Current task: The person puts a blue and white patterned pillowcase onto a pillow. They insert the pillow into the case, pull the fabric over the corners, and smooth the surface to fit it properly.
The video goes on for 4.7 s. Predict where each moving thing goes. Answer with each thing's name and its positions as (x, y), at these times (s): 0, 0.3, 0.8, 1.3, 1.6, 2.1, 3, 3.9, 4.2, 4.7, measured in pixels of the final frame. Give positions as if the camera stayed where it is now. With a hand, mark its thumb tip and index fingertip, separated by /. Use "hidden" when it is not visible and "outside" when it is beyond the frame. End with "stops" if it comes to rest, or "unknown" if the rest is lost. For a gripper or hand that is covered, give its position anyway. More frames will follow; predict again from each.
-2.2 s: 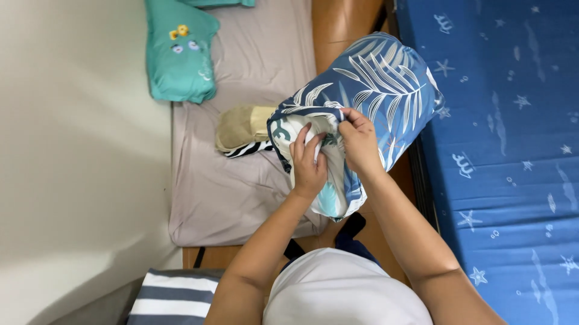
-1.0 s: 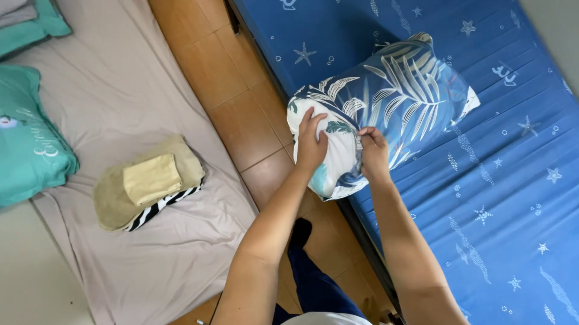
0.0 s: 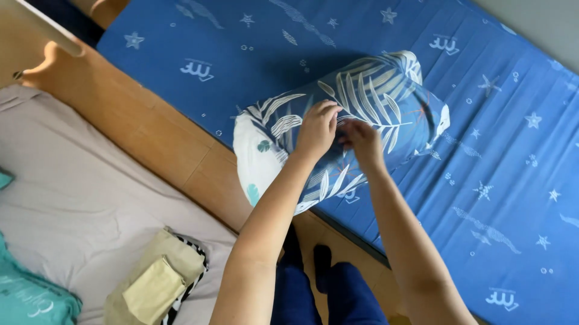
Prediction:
pillow in blue and white leaf-print pillowcase: (337, 134) (342, 130) (360, 124) (396, 125) (391, 129) (386, 129) (389, 131) (391, 129) stops
left hand: (336, 114)/(340, 108) (365, 98)/(366, 84) (404, 95)/(406, 94) (435, 119)/(435, 117) (409, 123)/(405, 123) (437, 113)/(437, 106) (443, 134)/(446, 129) (431, 106)/(432, 105) (445, 101)/(445, 99) (439, 124)/(441, 114)
right hand: (348, 128)/(344, 123) (404, 97)/(404, 93) (427, 115)/(427, 115) (464, 123)/(465, 125) (441, 117)/(448, 116) (458, 99)/(459, 108) (456, 95)/(453, 97) (454, 132)/(455, 131) (460, 131)/(460, 130) (462, 135)/(462, 134)

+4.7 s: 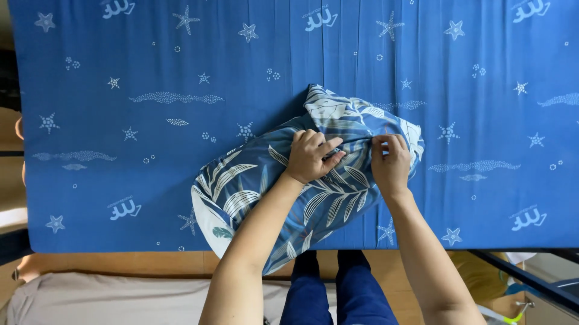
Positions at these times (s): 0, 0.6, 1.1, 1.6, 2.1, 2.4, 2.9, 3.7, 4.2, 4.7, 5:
left hand: (343, 153)/(339, 141) (332, 148)/(334, 145) (304, 162)/(312, 157) (311, 104)/(304, 107) (283, 122)/(280, 123) (304, 127)/(306, 123) (343, 158)/(343, 156) (345, 135)/(351, 134) (344, 145)/(352, 142) (351, 139)/(355, 134) (345, 136)/(342, 137)
right hand: (375, 140)/(375, 139) (350, 158)/(349, 159) (341, 125)/(366, 111) (333, 133)/(349, 131) (353, 132)/(369, 132) (352, 143)/(363, 137) (356, 157)/(356, 154) (367, 128)/(369, 128) (366, 127)/(371, 121) (399, 145)/(401, 144) (372, 119)/(372, 112)

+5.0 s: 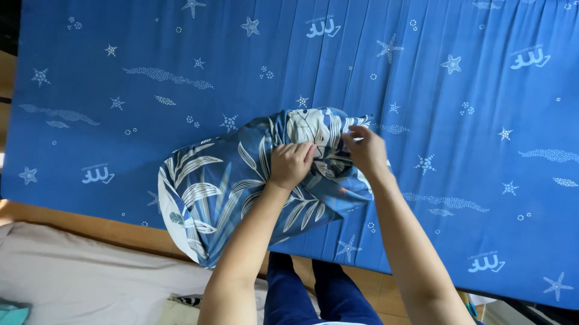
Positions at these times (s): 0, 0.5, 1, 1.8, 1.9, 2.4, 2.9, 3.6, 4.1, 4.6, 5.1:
left hand: (316, 147)/(313, 147) (310, 127)/(306, 127) (298, 137)/(299, 136) (297, 147)/(304, 146) (293, 143)/(295, 136) (326, 155)/(329, 149) (331, 169)/(330, 166) (323, 131)/(320, 128) (307, 112)/(310, 114) (308, 114)/(308, 114) (317, 118)/(317, 114)
right hand: (347, 136)/(350, 129) (328, 127)/(333, 128) (302, 139)/(305, 138) (352, 136)/(357, 136) (346, 136)/(350, 135) (339, 156)/(347, 151) (342, 160)/(344, 161) (345, 157)/(353, 153) (334, 140)/(340, 140) (330, 147)/(333, 143) (346, 131)/(349, 128)

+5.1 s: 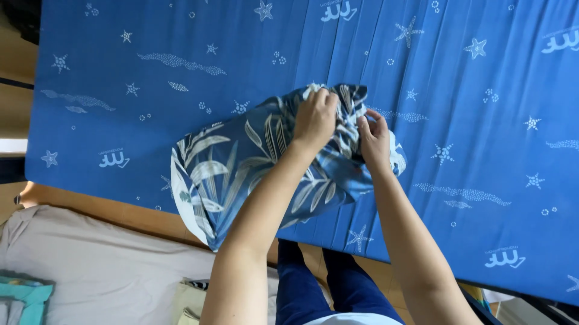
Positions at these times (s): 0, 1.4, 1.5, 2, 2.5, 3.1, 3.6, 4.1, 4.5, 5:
pillow in blue and white leaf-print pillowcase: (282, 164) (286, 181) (283, 191) (276, 193) (273, 181) (270, 181) (270, 190) (265, 191) (266, 186) (232, 269)
left hand: (332, 104)/(332, 100) (372, 229)/(376, 218) (367, 236)/(369, 228) (351, 217)/(350, 209) (336, 217)/(343, 212) (336, 224)/(331, 219) (343, 244)/(327, 227) (316, 229)/(315, 228) (300, 251)/(297, 249) (248, 310)/(248, 306)
right hand: (362, 119)/(365, 116) (392, 200)/(390, 200) (393, 213)/(390, 210) (383, 213)/(379, 195) (383, 175)/(361, 169) (370, 178)/(371, 177) (356, 193)/(346, 184) (356, 223)/(365, 213) (339, 211)/(339, 209) (325, 302)/(310, 298)

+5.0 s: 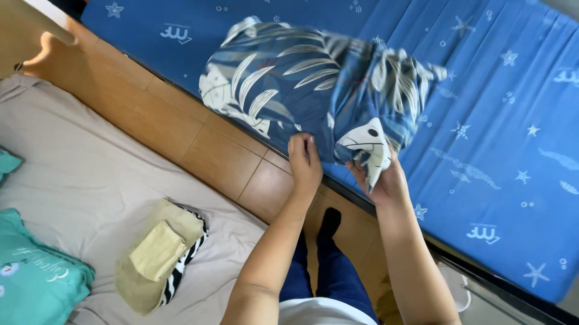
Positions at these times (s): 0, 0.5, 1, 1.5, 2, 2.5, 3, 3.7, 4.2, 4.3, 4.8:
pillow in blue and white leaf-print pillowcase: (317, 95) (325, 106) (367, 118) (373, 122) (379, 106) (379, 91) (378, 84) (403, 69) (414, 62) (418, 59) (417, 59)
left hand: (311, 139)/(311, 138) (342, 136)/(342, 133) (365, 116)/(362, 115) (383, 119)/(382, 118) (403, 145)/(380, 135) (373, 105)/(373, 108) (392, 99)/(386, 88) (406, 63)/(410, 65) (442, 82)/(427, 85) (443, 95)/(425, 96) (409, 89)/(409, 91)
right hand: (383, 142)/(368, 140) (424, 168)/(419, 163) (474, 157)/(467, 160) (432, 190)/(460, 164) (468, 142)/(463, 146) (462, 128)/(459, 131) (465, 111)/(465, 109) (418, 120)/(433, 122) (449, 116)/(454, 119) (451, 113)/(456, 117) (449, 118)/(452, 116)

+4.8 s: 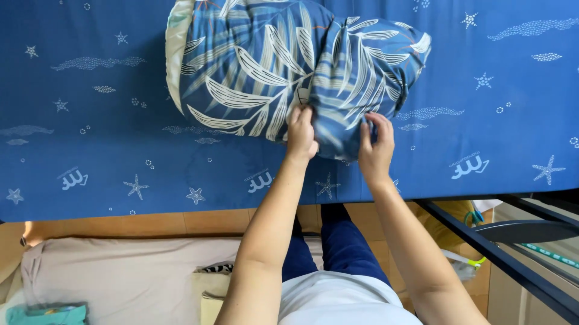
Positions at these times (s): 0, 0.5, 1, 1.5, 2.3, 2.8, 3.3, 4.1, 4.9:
pillow in blue and white leaf-print pillowcase: (291, 74) (296, 75) (299, 74) (297, 73) (296, 82) (295, 82) (287, 85) (274, 105) (280, 94)
left hand: (308, 104)/(311, 105) (298, 87)/(312, 84) (347, 97)/(342, 86) (346, 99)/(338, 88) (306, 136)/(299, 129) (302, 139)/(301, 138) (251, 129)/(251, 131) (268, 154)/(268, 152) (256, 55)/(254, 56)
right hand: (363, 124)/(366, 118) (364, 143)/(373, 142) (372, 144)/(380, 141) (344, 167)/(347, 168) (355, 129)/(361, 112) (364, 137)/(343, 148) (381, 120)/(373, 131) (304, 132)/(321, 123) (353, 63)/(369, 55)

